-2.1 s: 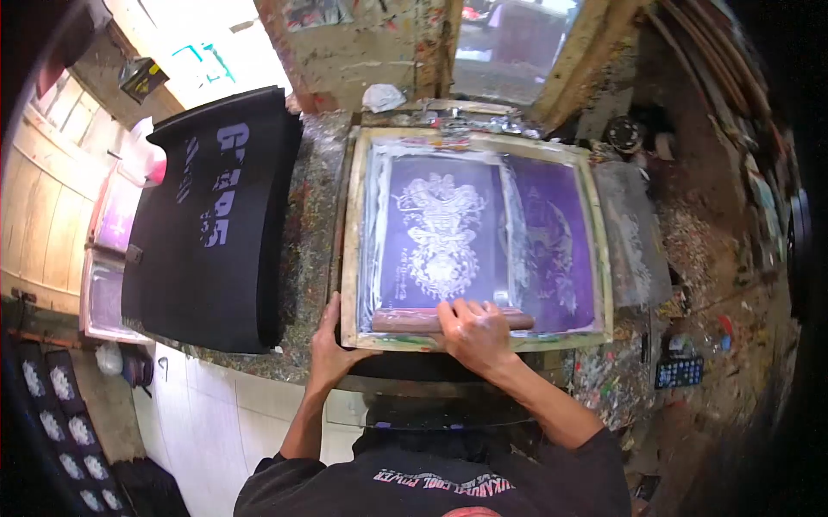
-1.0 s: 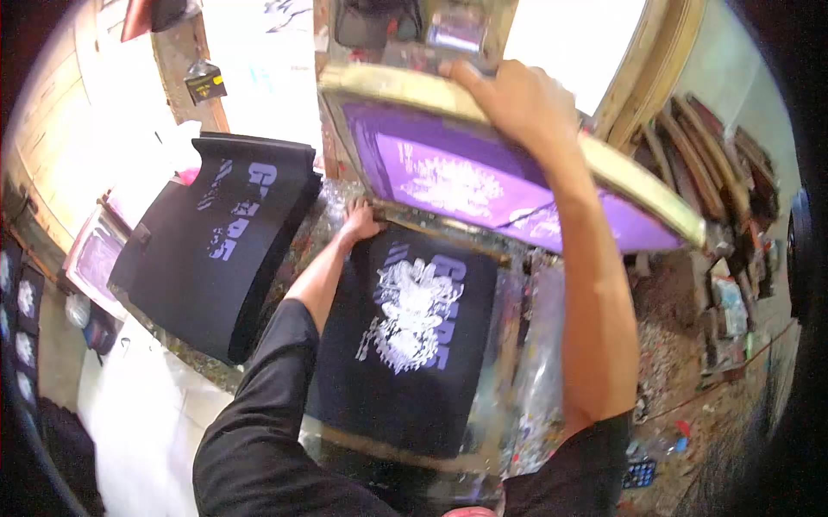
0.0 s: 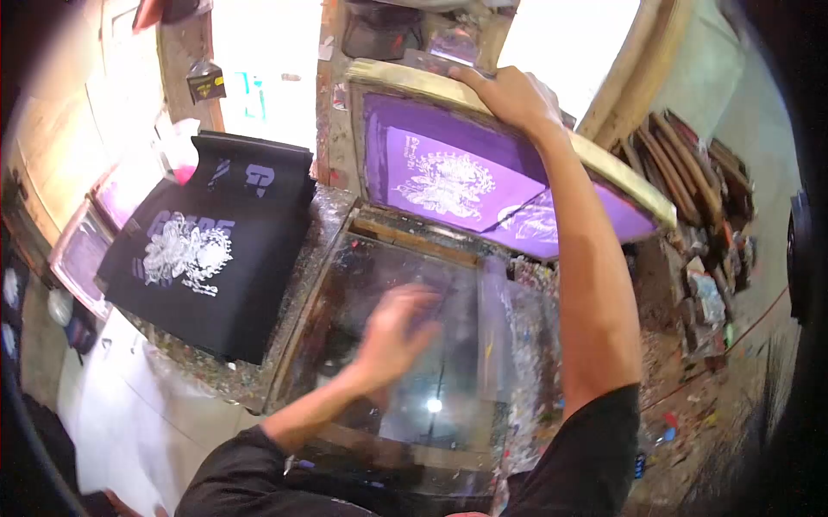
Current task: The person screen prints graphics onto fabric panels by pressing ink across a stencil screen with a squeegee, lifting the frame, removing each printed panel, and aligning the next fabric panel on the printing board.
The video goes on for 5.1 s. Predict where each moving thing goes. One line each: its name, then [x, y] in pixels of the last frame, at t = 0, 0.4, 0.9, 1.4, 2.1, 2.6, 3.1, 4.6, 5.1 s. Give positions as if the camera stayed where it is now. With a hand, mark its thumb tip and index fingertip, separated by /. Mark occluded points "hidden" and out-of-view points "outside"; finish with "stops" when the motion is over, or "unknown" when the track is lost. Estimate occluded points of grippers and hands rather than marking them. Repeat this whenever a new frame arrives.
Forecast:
wooden screen frame with purple mesh: [498, 165] [474, 160] [475, 167] [476, 161] [488, 164] [491, 164] [488, 169] hidden [520, 204]
wooden squeegee: [472, 70] [471, 71] [474, 77] [474, 76] [467, 73] hidden hidden hidden [480, 127]
transparent film with white design: [533, 349] [533, 349] [533, 349] [533, 349] [533, 349] [493, 310] [574, 342] stops
black fabric panel: [252, 168] [252, 168] [252, 168] [204, 245] [220, 230] [373, 322] [370, 326] hidden [376, 432]
left hand: [424, 318]/[429, 291] [539, 210]/[588, 216] [342, 361]/[340, 350] [275, 234]/[256, 214] [275, 255]/[279, 243] [478, 349]/[488, 330] [379, 372]/[387, 342] unknown
right hand: [453, 76]/[495, 97] [447, 73]/[494, 92] [453, 74]/[494, 96] [450, 72]/[497, 93] [448, 72]/[483, 87] [453, 68]/[492, 79] [454, 70]/[490, 82] unknown

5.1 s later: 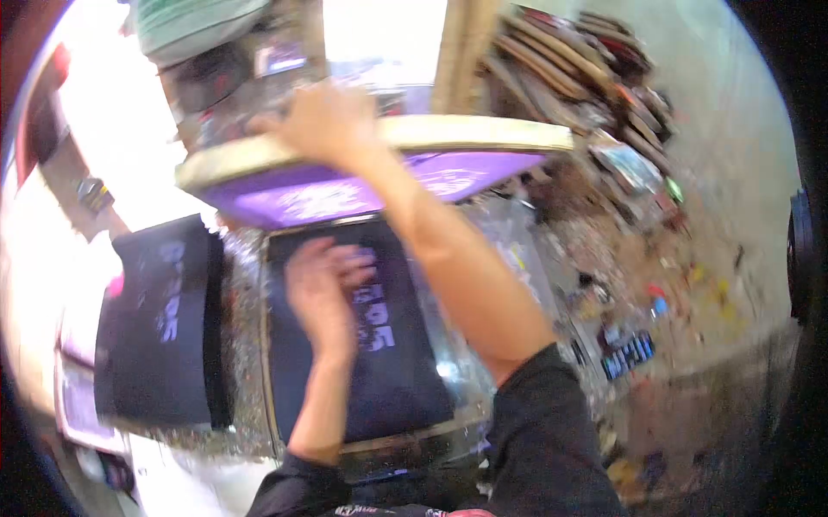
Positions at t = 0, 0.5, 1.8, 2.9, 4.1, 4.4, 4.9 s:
wooden screen frame with purple mesh: [375, 174] [391, 308] [349, 309] [352, 308] [347, 313] [345, 309] [340, 305]
wooden squeegee: [304, 127] [353, 355] [346, 357] [350, 366] [350, 370] [334, 325] [323, 243]
left hand: [329, 257]/[328, 242] [306, 406]/[308, 398] [310, 405]/[317, 411] [310, 406]/[322, 414] [311, 406]/[319, 410] [313, 407]/[316, 411] [314, 408]/[323, 414]
right hand: [253, 129]/[306, 118] [347, 365]/[345, 350] [337, 361]/[354, 348] [347, 362]/[349, 359] [343, 378]/[354, 361] [328, 328]/[340, 310] [301, 255]/[310, 236]

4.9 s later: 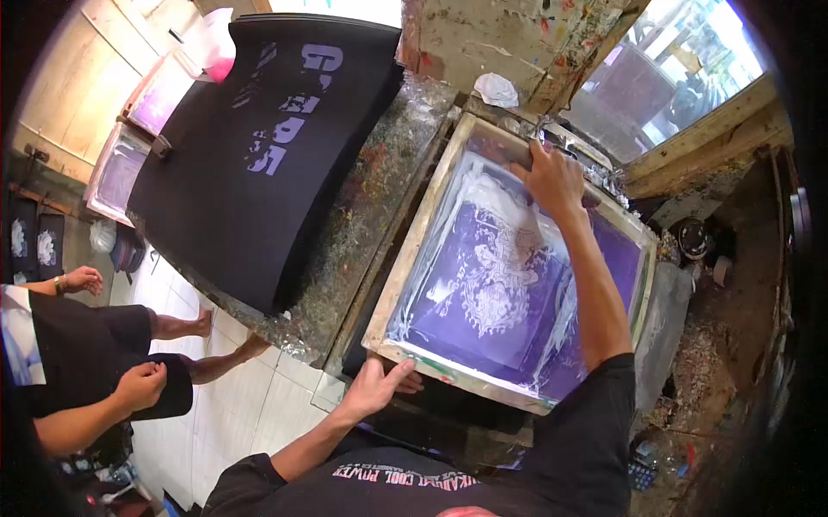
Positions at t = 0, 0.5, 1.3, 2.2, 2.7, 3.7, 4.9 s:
wooden screen frame with purple mesh: [517, 265] [520, 275] [539, 297] [722, 200] [715, 193] [691, 162] hidden
wooden squeegee: [543, 178] [488, 312] [493, 360] [662, 210] hidden hidden hidden
black fabric panel: [453, 407] [453, 407] [453, 407] [495, 291] [272, 197] [81, 430] hidden
black fabric panel: hidden hidden hidden hidden [550, 359] [501, 283] [458, 400]
left hand: [411, 361]/[410, 364] [409, 360]/[405, 357] [406, 362]/[403, 354] [484, 138]/[486, 121] [78, 102]/[57, 91] [496, 358]/[505, 311] unknown
right hand: [508, 170]/[534, 157] [477, 309]/[493, 300] [473, 364]/[494, 360] unknown

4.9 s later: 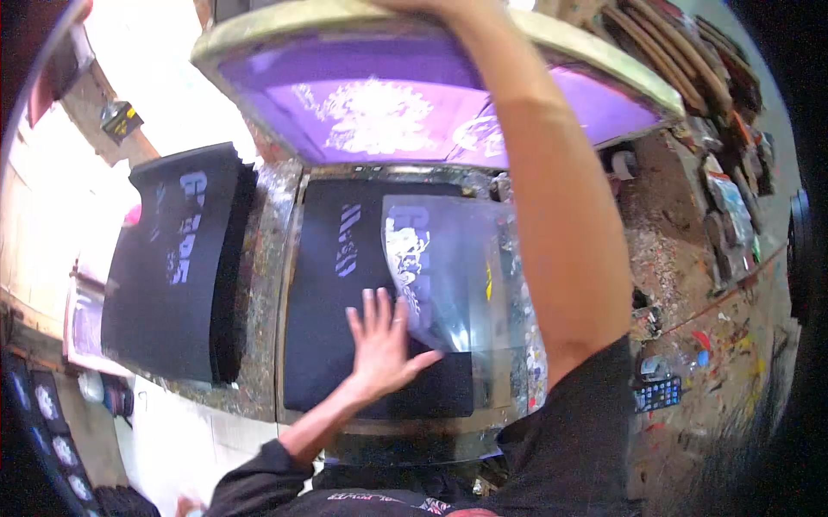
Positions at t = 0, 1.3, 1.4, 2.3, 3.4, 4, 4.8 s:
wooden screen frame with purple mesh: hidden [406, 279] [404, 277] [367, 305] [399, 94] [399, 119] [407, 104]
wooden squeegee: hidden [386, 245] [384, 247] [370, 359] outside [336, 12] hidden
transparent film with white design: hidden [565, 264] [565, 264] [565, 264] [565, 264] [559, 259] [444, 272]
black fabric panel: [382, 297] [382, 297] [382, 297] [382, 297] [286, 294] [148, 306] [148, 306]
black fabric panel: hidden hidden hidden hidden [398, 316] [398, 316] [365, 295]

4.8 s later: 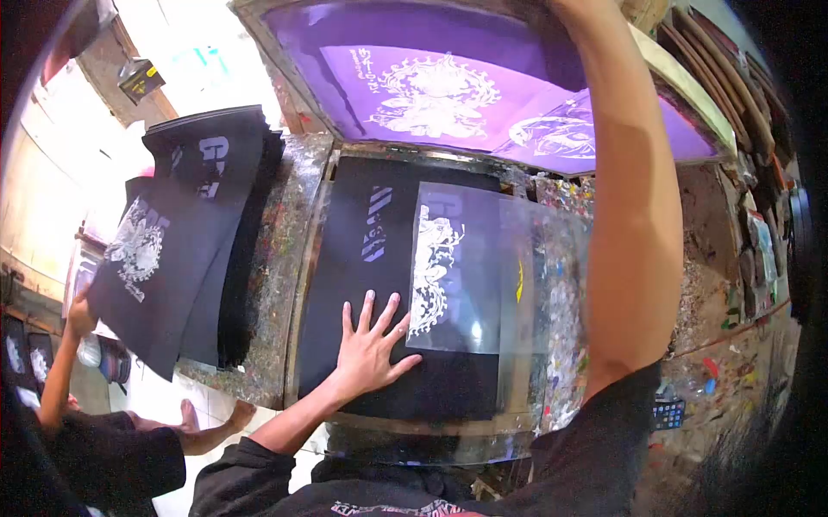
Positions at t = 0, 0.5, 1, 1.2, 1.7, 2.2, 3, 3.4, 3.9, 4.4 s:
wooden screen frame with purple mesh: [485, 84] [496, 83] [506, 82] [557, 122] [479, 300] [446, 275] [467, 292] [502, 110] [485, 93] [496, 83]
wooden squeegee: hidden hidden hidden [472, 3] [419, 333] [425, 174] [419, 362] [463, 7] outside outside
transparent film with white design: [476, 269] [476, 269] [493, 259] [625, 274] stops
black fabric panel: [401, 287] [407, 353] [412, 407] [412, 407] [412, 407] [412, 407] [412, 407] [404, 285] [278, 288] [183, 273]

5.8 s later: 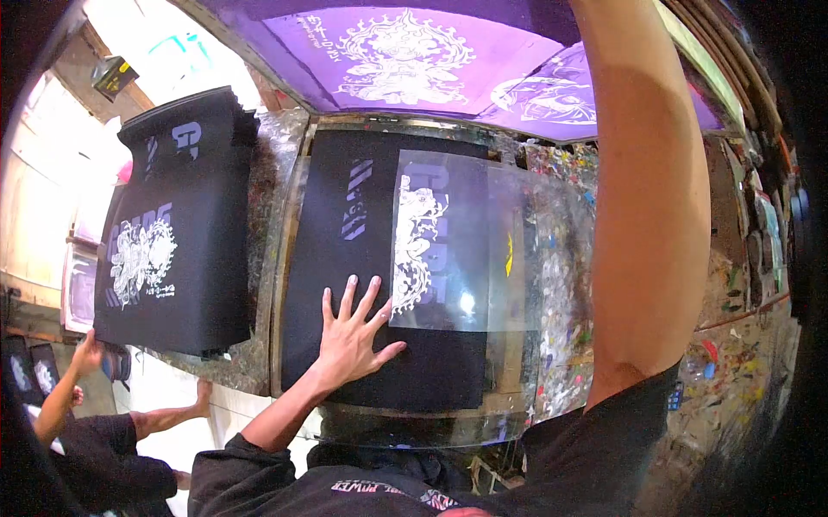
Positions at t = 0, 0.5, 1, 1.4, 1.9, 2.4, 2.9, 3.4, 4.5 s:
wooden screen frame with purple mesh: hidden [531, 72] [456, 266] [426, 249] [426, 246] [437, 263] [474, 44] [469, 38] [465, 40]
wooden squeegee: hidden outside [400, 326] [402, 210] [398, 291] [394, 329] outside outside hidden
black fabric panel: hidden [394, 390] [394, 390] [394, 390] [394, 390] [394, 390] [388, 266] [169, 281] [158, 267]
black fabric panel: hidden hidden hidden hidden hidden hidden hidden [375, 325] [381, 273]

